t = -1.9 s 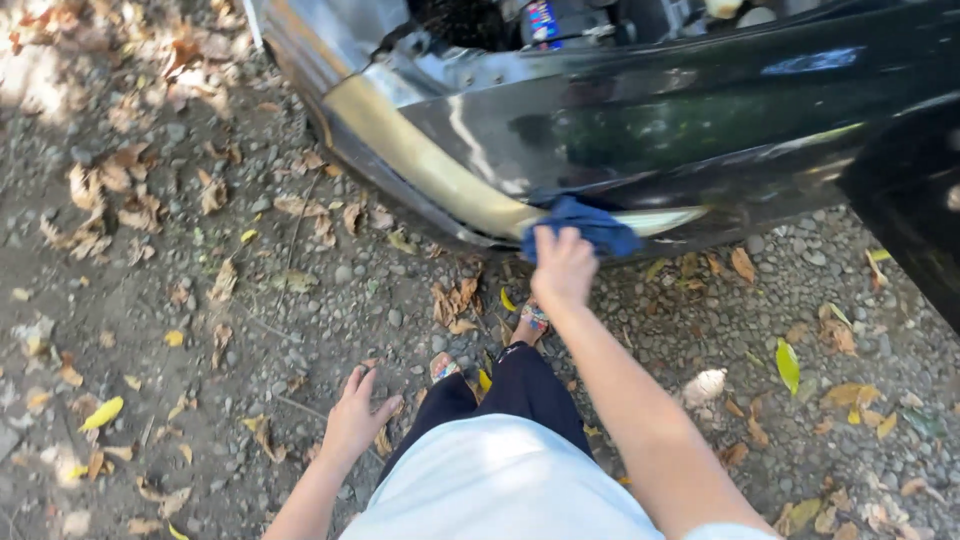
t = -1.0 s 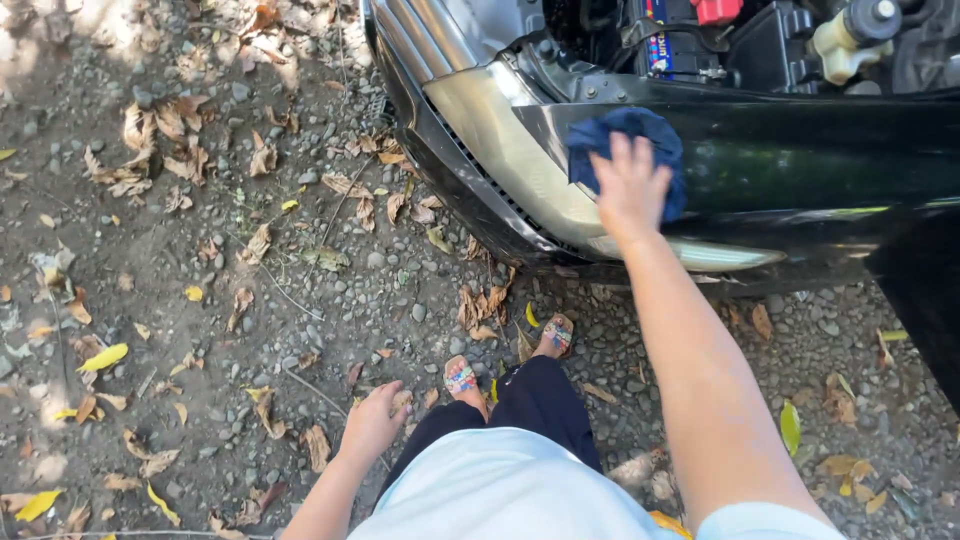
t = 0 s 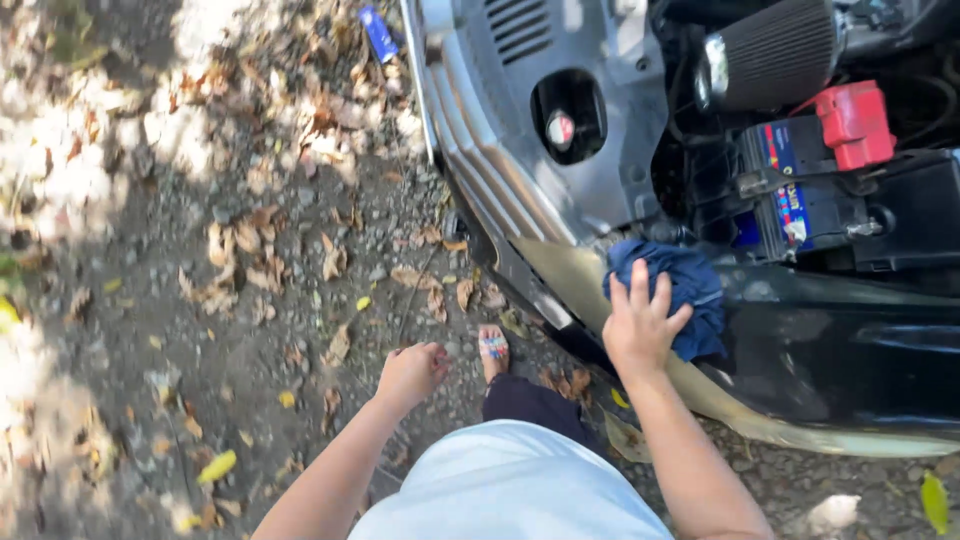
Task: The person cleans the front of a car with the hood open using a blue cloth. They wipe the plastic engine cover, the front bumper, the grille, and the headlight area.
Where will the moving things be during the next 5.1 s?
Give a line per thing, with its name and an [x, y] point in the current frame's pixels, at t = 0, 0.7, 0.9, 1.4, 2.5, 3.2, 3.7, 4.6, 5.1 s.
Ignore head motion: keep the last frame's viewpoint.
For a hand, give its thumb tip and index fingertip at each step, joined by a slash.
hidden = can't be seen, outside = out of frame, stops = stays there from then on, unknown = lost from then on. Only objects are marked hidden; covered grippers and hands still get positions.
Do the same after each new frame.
dark blue cloth: [670, 295] [531, 137] [554, 158] [516, 145] [518, 269] [551, 256] [602, 302] [662, 410] [564, 318]
left hand: [445, 369]/[440, 361] [314, 295]/[314, 302] [276, 272]/[284, 282] [315, 281]/[324, 283] [468, 147]/[465, 127] [479, 143]/[468, 126] [483, 137]/[475, 120] stops
right hand: [626, 303]/[614, 279] [515, 151]/[513, 112] [517, 182]/[541, 145] [493, 163]/[494, 125] [505, 265]/[524, 260] [534, 269]/[551, 245] [592, 295]/[609, 305] [689, 412]/[706, 423] [563, 312]/[581, 319]

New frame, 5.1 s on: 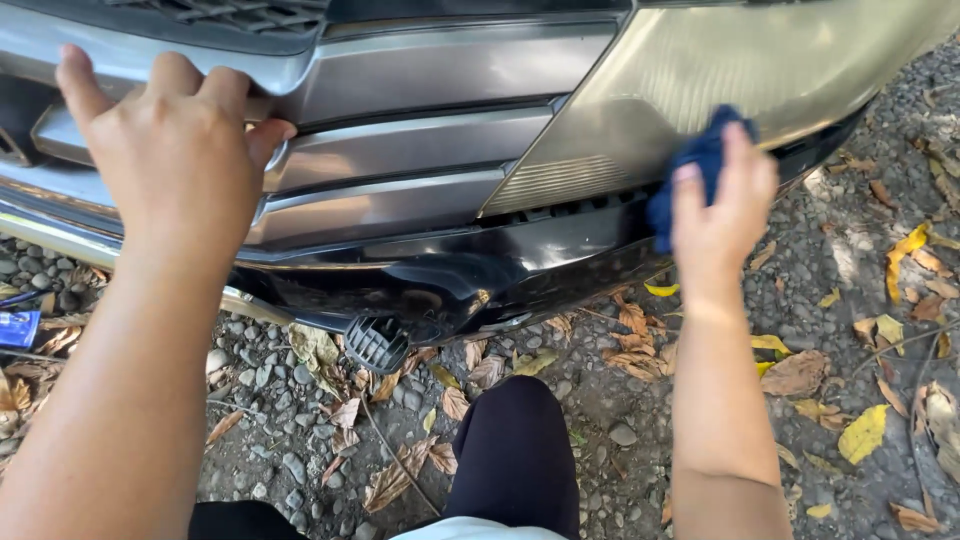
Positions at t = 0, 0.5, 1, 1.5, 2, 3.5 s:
dark blue cloth: [699, 170] [516, 176] [481, 146] [406, 157] [442, 50] [357, 54]
left hand: [276, 130]/[224, 106] [294, 115]/[240, 97] [292, 119]/[238, 100] [293, 116]/[244, 95] [292, 118]/[243, 93] [288, 123]/[234, 105]
right hand: [681, 171]/[728, 129] [493, 205]/[479, 173] [449, 179]/[437, 125] [367, 187]/[350, 125] [411, 97]/[407, 17] [320, 143]/[339, 46]

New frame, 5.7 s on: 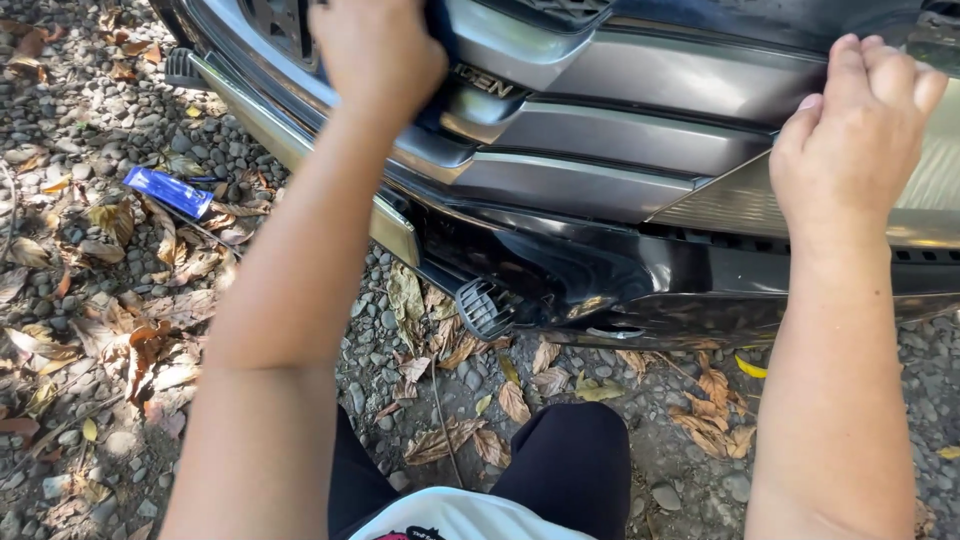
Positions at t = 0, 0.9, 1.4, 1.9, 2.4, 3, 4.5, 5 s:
dark blue cloth: hidden [376, 84] [361, 82] [399, 132] [658, 132] [707, 133] [387, 185] [339, 134]
right hand: [821, 105]/[844, 40] [814, 98]/[843, 34] [817, 98]/[847, 31] [820, 103]/[850, 35] [822, 101]/[841, 33] [828, 104]/[825, 48] [833, 108]/[853, 40] [837, 112]/[862, 42]

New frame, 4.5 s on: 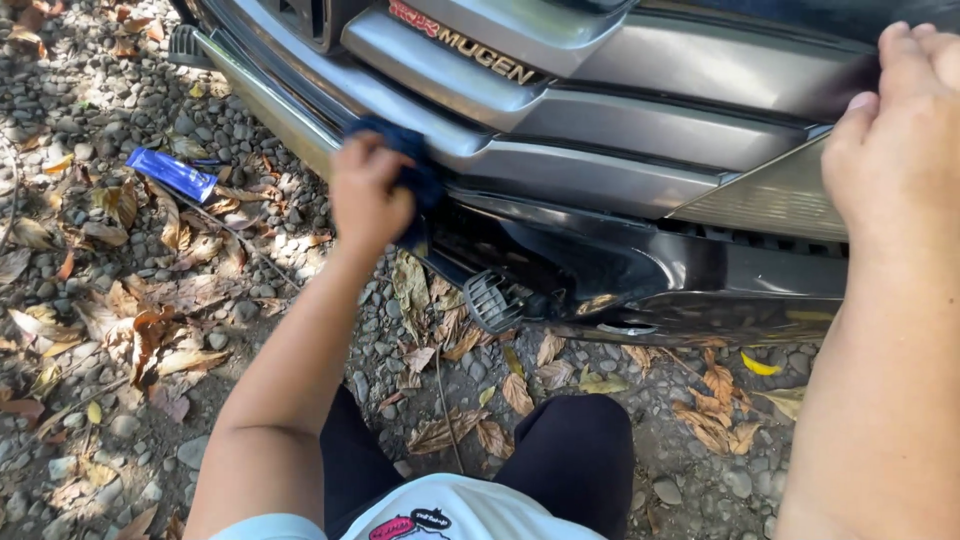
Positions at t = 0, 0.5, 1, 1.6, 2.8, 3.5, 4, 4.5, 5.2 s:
dark blue cloth: [399, 168] [351, 114] [361, 109] [431, 147] [536, 226] [655, 164] [825, 128] [928, 160] [722, 243]
left hand: [394, 183]/[403, 165] [355, 125]/[353, 62] [375, 120]/[366, 61] [443, 164]/[453, 116] [524, 243]/[546, 235] [542, 205]/[558, 110] [544, 189]/[544, 100] [548, 187]/[549, 99] [543, 191]/[536, 95]
right hand: [868, 97]/[895, 25] [872, 101]/[904, 28] [862, 101]/[895, 24] [861, 109]/[896, 27] [857, 112]/[877, 38] [585, 197]/[607, 154] [726, 170]/[826, 104] [879, 172]/[911, 163] [681, 258]/[738, 222]

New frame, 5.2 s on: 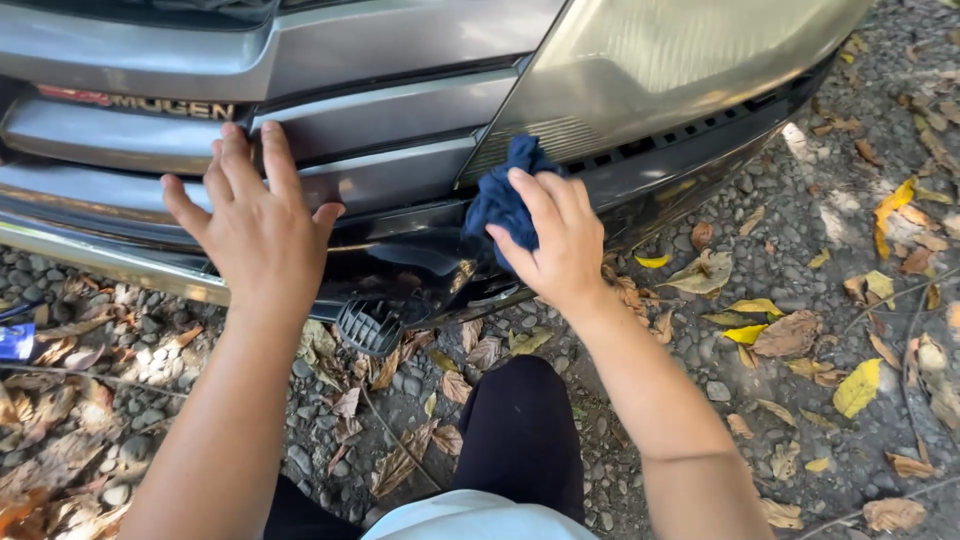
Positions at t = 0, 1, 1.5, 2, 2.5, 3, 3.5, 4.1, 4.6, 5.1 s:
dark blue cloth: [514, 198] [824, 140] [540, 207] [477, 227] [591, 220] [612, 249] [690, 226] [711, 198] [679, 205] [580, 220]
left hand: [337, 214]/[264, 127] [332, 217]/[259, 127] [339, 210]/[268, 123] [349, 199]/[277, 120] [349, 203]/[279, 118] [343, 206]/[292, 107] [347, 208]/[296, 107] [349, 202]/[293, 109] [337, 210]/[284, 109] [450, 243]/[441, 182]
right hand: [490, 226]/[515, 174] [868, 97]/[890, 82] [493, 246]/[512, 196] [422, 256]/[438, 211] [571, 233]/[590, 227] [616, 248]/[641, 243] [732, 200]/[740, 201] [774, 164]/[790, 156] [728, 176]/[757, 160] [530, 232]/[546, 212]

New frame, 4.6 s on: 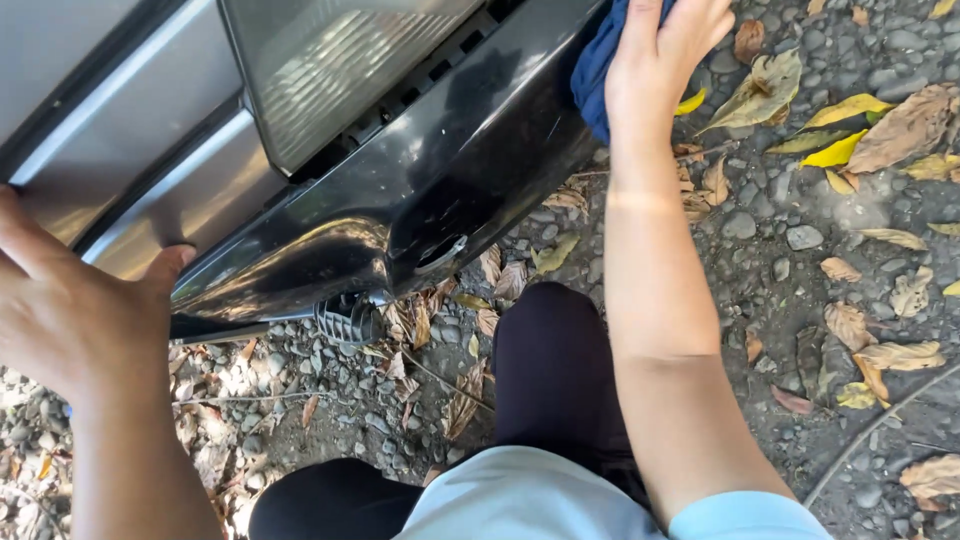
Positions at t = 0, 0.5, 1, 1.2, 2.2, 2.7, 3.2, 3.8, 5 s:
dark blue cloth: [605, 63] [446, 157] [423, 151] [554, 93] [518, 221] [485, 260] [618, 141] [502, 260] [344, 351]
left hand: [187, 253]/outside [312, 246]/[246, 187] [395, 218]/[373, 179] [402, 242]/[375, 165] [431, 210]/[415, 155] [435, 209]/[415, 153] [435, 207]/[418, 152] [424, 209]/[404, 152] [296, 341]/[302, 319]
right hand: outside [383, 203]/[396, 166] [394, 218]/[403, 172] [545, 83]/[573, 46] [545, 148]/[536, 158] [512, 193]/[505, 220] [668, 84]/[648, 60] [529, 226]/[545, 228] [326, 297]/[313, 283]

